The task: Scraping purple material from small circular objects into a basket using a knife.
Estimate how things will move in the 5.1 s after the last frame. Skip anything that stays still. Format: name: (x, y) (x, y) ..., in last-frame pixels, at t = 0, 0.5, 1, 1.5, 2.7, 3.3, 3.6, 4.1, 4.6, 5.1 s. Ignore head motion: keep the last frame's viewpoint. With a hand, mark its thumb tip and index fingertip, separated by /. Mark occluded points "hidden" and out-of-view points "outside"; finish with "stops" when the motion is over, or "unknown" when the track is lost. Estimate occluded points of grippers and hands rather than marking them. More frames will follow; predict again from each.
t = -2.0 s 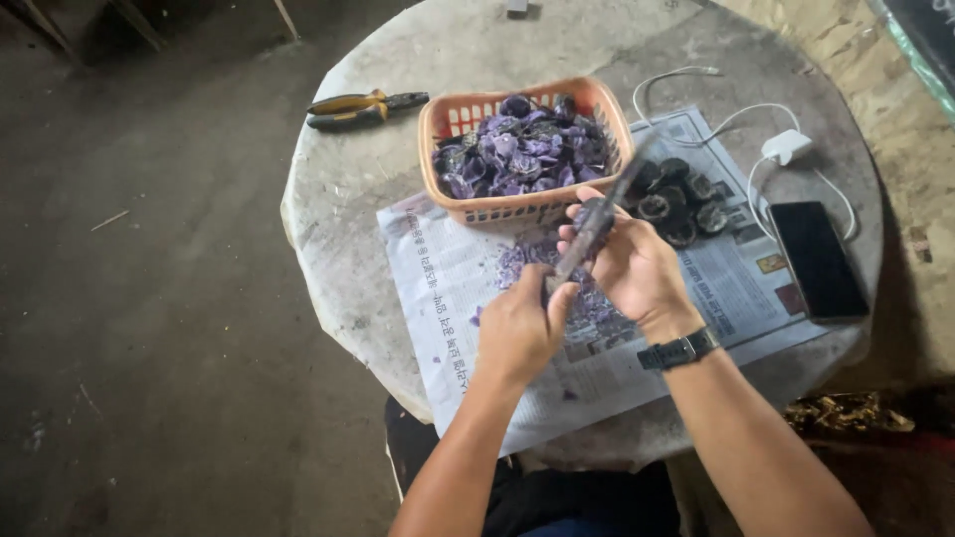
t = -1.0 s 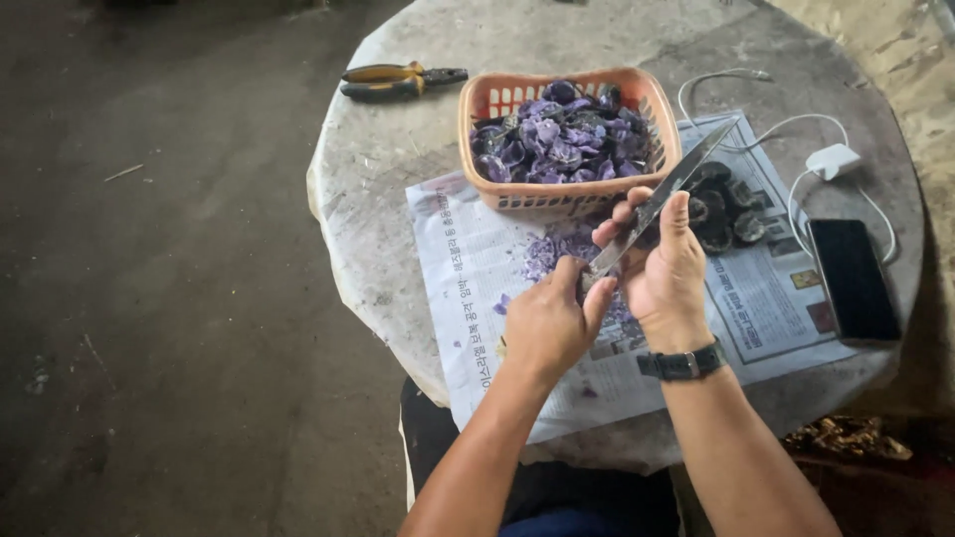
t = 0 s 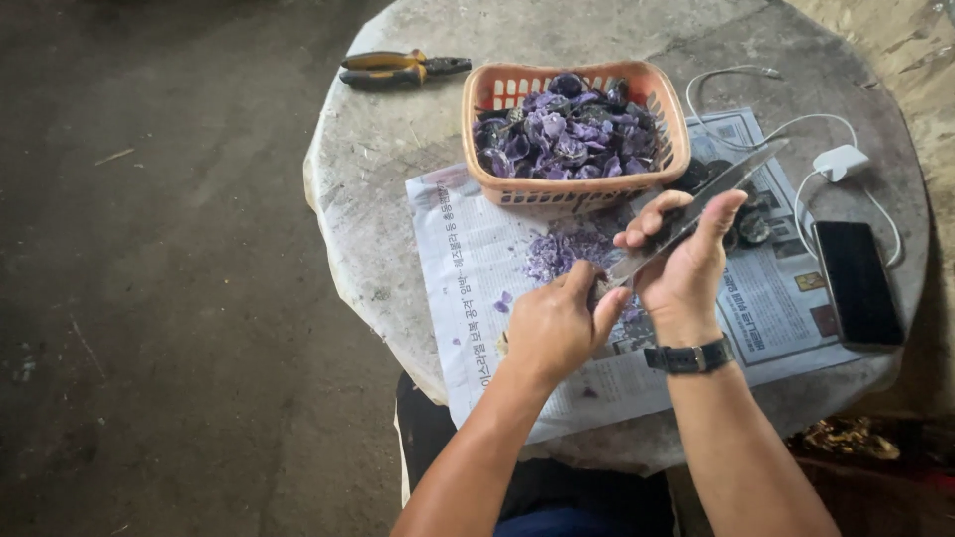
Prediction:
long kitchen knife: (660, 245) (658, 243) (657, 239) (662, 242) (630, 239) (629, 266) (654, 255) (653, 248) (669, 256) (668, 250)
small dark round cap with purple coating: (679, 227) (676, 226) (679, 221) (689, 225) (650, 214) (650, 215) (656, 216) (649, 226) (661, 226) (684, 229)
right hand: (745, 198)/(661, 208) (745, 194)/(660, 199) (741, 181)/(658, 187) (760, 185)/(677, 181) (692, 202)/(630, 186) (695, 199)/(647, 173) (749, 201)/(653, 176) (742, 209)/(641, 195) (763, 214)/(654, 195) (752, 203)/(667, 210)

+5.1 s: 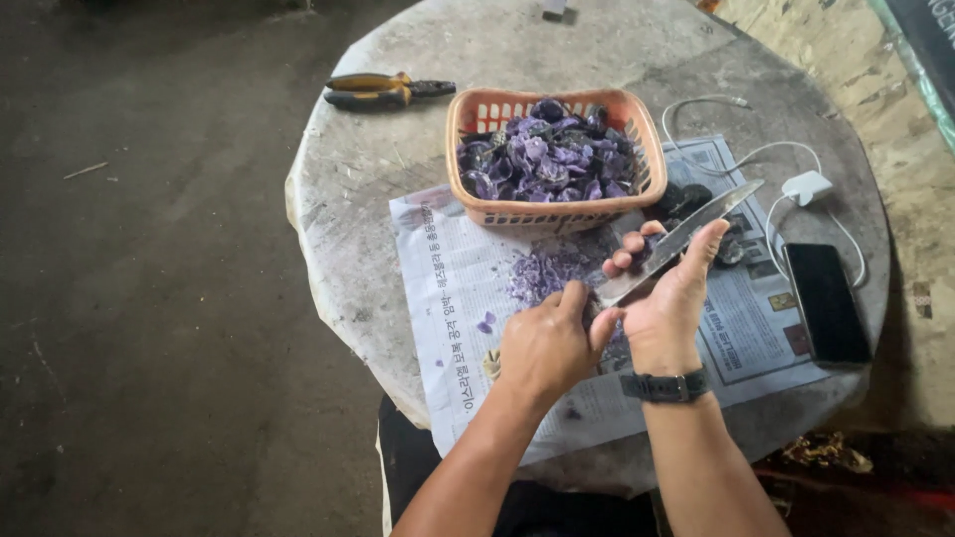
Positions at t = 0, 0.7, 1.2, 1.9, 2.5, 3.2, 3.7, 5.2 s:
long kitchen knife: (651, 268) (650, 273) (644, 273) (615, 253) (616, 254) (621, 264) (597, 240) (645, 254)
small dark round cap with purple coating: (666, 248) (668, 250) (661, 266) (656, 282) (668, 223) hidden hidden hidden
small dark round cap with purple coating: hidden hidden hidden hidden hidden (570, 163) (601, 155) (662, 248)
left hand: (614, 318)/(582, 302) (618, 318)/(588, 302) (613, 322)/(589, 303) (592, 312)/(573, 294) (588, 312)/(573, 290) (583, 331)/(565, 300) (578, 309)/(562, 287) (613, 313)/(588, 293)
right hand: (730, 224)/(649, 230) (718, 230)/(663, 225) (701, 234)/(641, 234) (675, 237)/(653, 258) (672, 217)/(673, 204) (556, 183)/(554, 156) (600, 135)/(598, 142) (688, 237)/(650, 215)

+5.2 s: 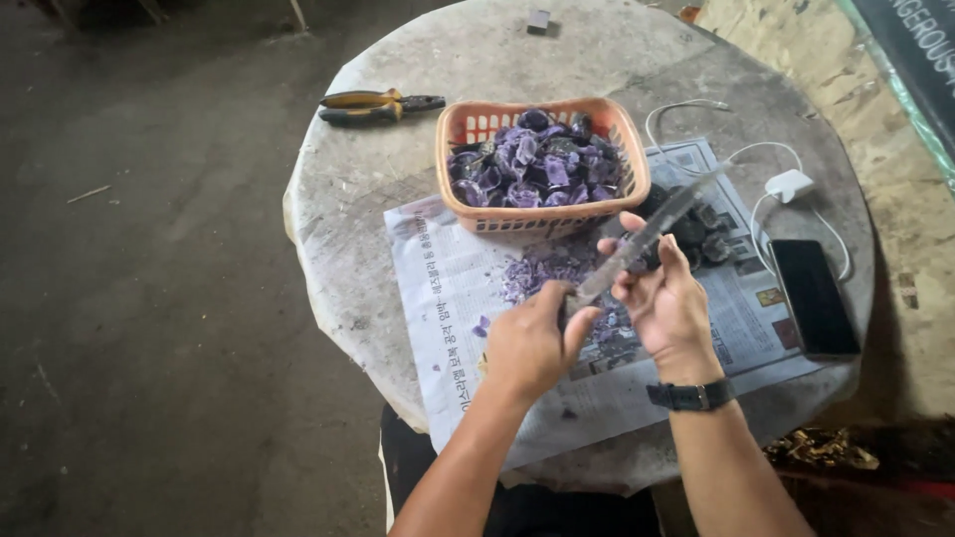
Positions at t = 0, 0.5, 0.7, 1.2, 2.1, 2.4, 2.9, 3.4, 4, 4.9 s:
long kitchen knife: (624, 257) (635, 266) (628, 265) (615, 268) (612, 256) (612, 268) (597, 266) (607, 256) (635, 269) (620, 258)
small dark round cap with purple coating: (642, 251) (623, 244) (635, 252) (637, 250) (628, 255) (621, 276) (620, 271) (640, 277) (620, 258) (631, 260)
right hand: (665, 239)/(629, 219) (704, 230)/(627, 213) (691, 226)/(625, 225) (713, 227)/(639, 226) (643, 246)/(621, 219) (612, 276)/(596, 247) (619, 275)/(607, 246) (641, 247)/(632, 260) (677, 224)/(599, 226) (653, 225)/(598, 237)

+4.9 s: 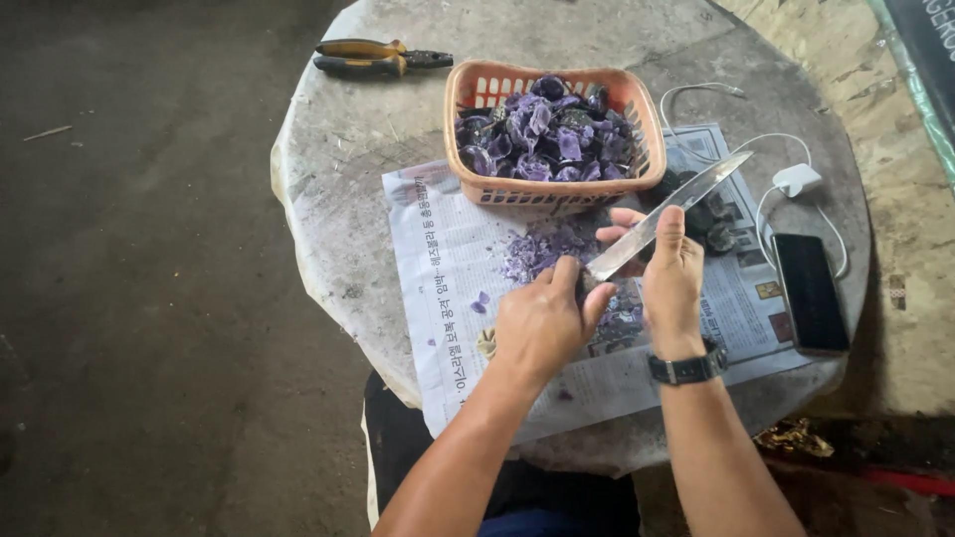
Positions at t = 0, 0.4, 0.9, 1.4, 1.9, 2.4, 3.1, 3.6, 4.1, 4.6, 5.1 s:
long kitchen knife: (639, 239) (593, 211) (599, 212) (599, 213) (608, 219) (615, 222) (597, 221) (587, 214) (587, 212) (568, 210) (550, 206)
small dark round cap with purple coating: (651, 242) (652, 254) (647, 258) (640, 258) (633, 255) (650, 264) (624, 253) (624, 258) (679, 192) hidden hidden
small dark round cap with purple coating: hidden hidden hidden hidden hidden hidden hidden hidden hidden (603, 105) (644, 111)
left hand: (609, 293)/(575, 279) (583, 269)/(553, 259) (583, 273)/(556, 263) (584, 277)/(556, 264) (587, 287)/(560, 267) (590, 296)/(564, 271) (580, 289)/(562, 262) (570, 274)/(557, 264) (569, 273)/(557, 262) (560, 267)/(549, 255) (550, 259)/(541, 250)
right hand: (680, 206)/(616, 215) (649, 240)/(630, 225) (666, 221)/(625, 244) (649, 235)/(636, 241) (638, 239)/(618, 209) (653, 244)/(632, 231) (641, 229)/(616, 230) (633, 219)/(599, 231) (674, 207)/(689, 181) (594, 122)/(575, 95) (637, 99)/(652, 112)

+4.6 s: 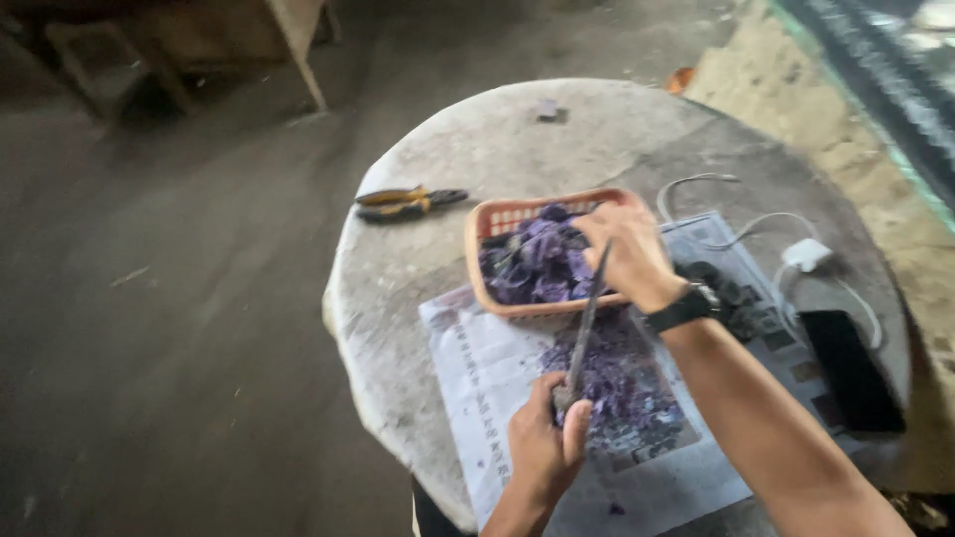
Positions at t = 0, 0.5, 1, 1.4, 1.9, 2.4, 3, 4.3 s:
long kitchen knife: (582, 343) (565, 341) (631, 354) (637, 357) (643, 376) (614, 360) stops
small dark round cap with purple coating: (600, 236) (635, 249) (641, 321) (656, 336) (635, 360) (647, 364) stops
left hand: (583, 401)/(572, 384) (572, 395)/(564, 379) (615, 412)/(589, 389) (619, 413)/(596, 390) (616, 437)/(590, 418) (601, 414)/(573, 404) stops
right hand: (595, 250)/(574, 230) (626, 241)/(642, 249) (678, 298)/(625, 287) (689, 308)/(642, 311) (702, 331)/(618, 325) (675, 332)/(625, 321) (677, 328)/(627, 316) (681, 328)/(629, 325)

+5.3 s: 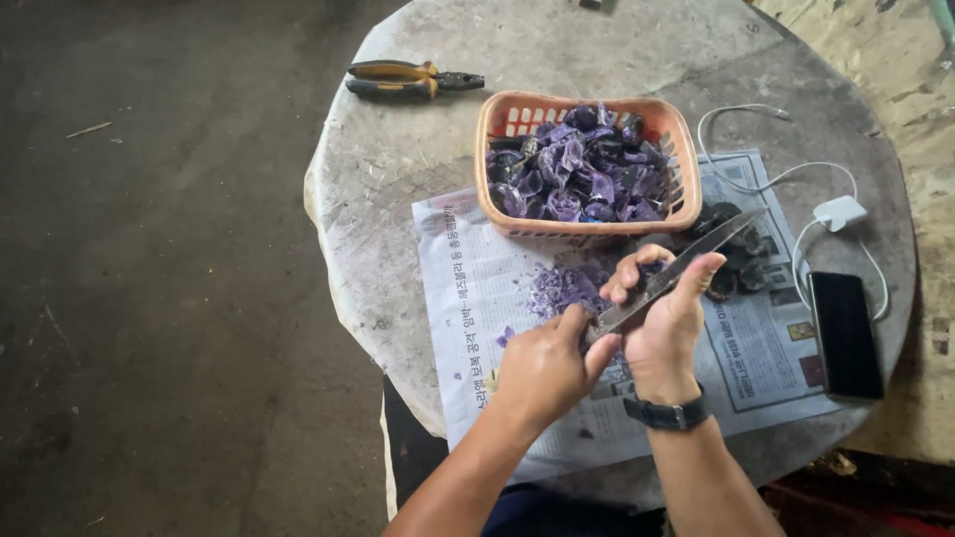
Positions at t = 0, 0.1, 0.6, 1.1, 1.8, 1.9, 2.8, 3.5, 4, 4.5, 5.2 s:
long kitchen knife: (648, 295) (653, 295) (661, 298) (651, 287) (626, 276) (640, 287) (668, 297) (674, 293) (650, 271) (666, 290) (661, 283)
small dark round cap with purple coating: (658, 282) (663, 280) (668, 288) (666, 280) (669, 288) (665, 286) (679, 281) (689, 282) (707, 301) (682, 262) (689, 269)
left hand: (612, 342)/(587, 327) (615, 343)/(589, 326) (622, 342)/(593, 324) (613, 333)/(592, 319) (609, 322)/(586, 310) (617, 331)/(591, 319) (627, 345)/(602, 325) (633, 336)/(600, 321) (625, 317)/(594, 313) (630, 337)/(604, 314) (626, 330)/(597, 311)
right hand: (724, 259)/(642, 261) (727, 258)/(647, 265) (713, 266)/(656, 268) (680, 273)/(656, 266) (693, 270)/(671, 250) (681, 280)/(658, 249) (757, 263)/(671, 260) (758, 258)/(682, 261) (733, 244)/(663, 288) (727, 238)/(691, 228) (755, 238)/(676, 248)

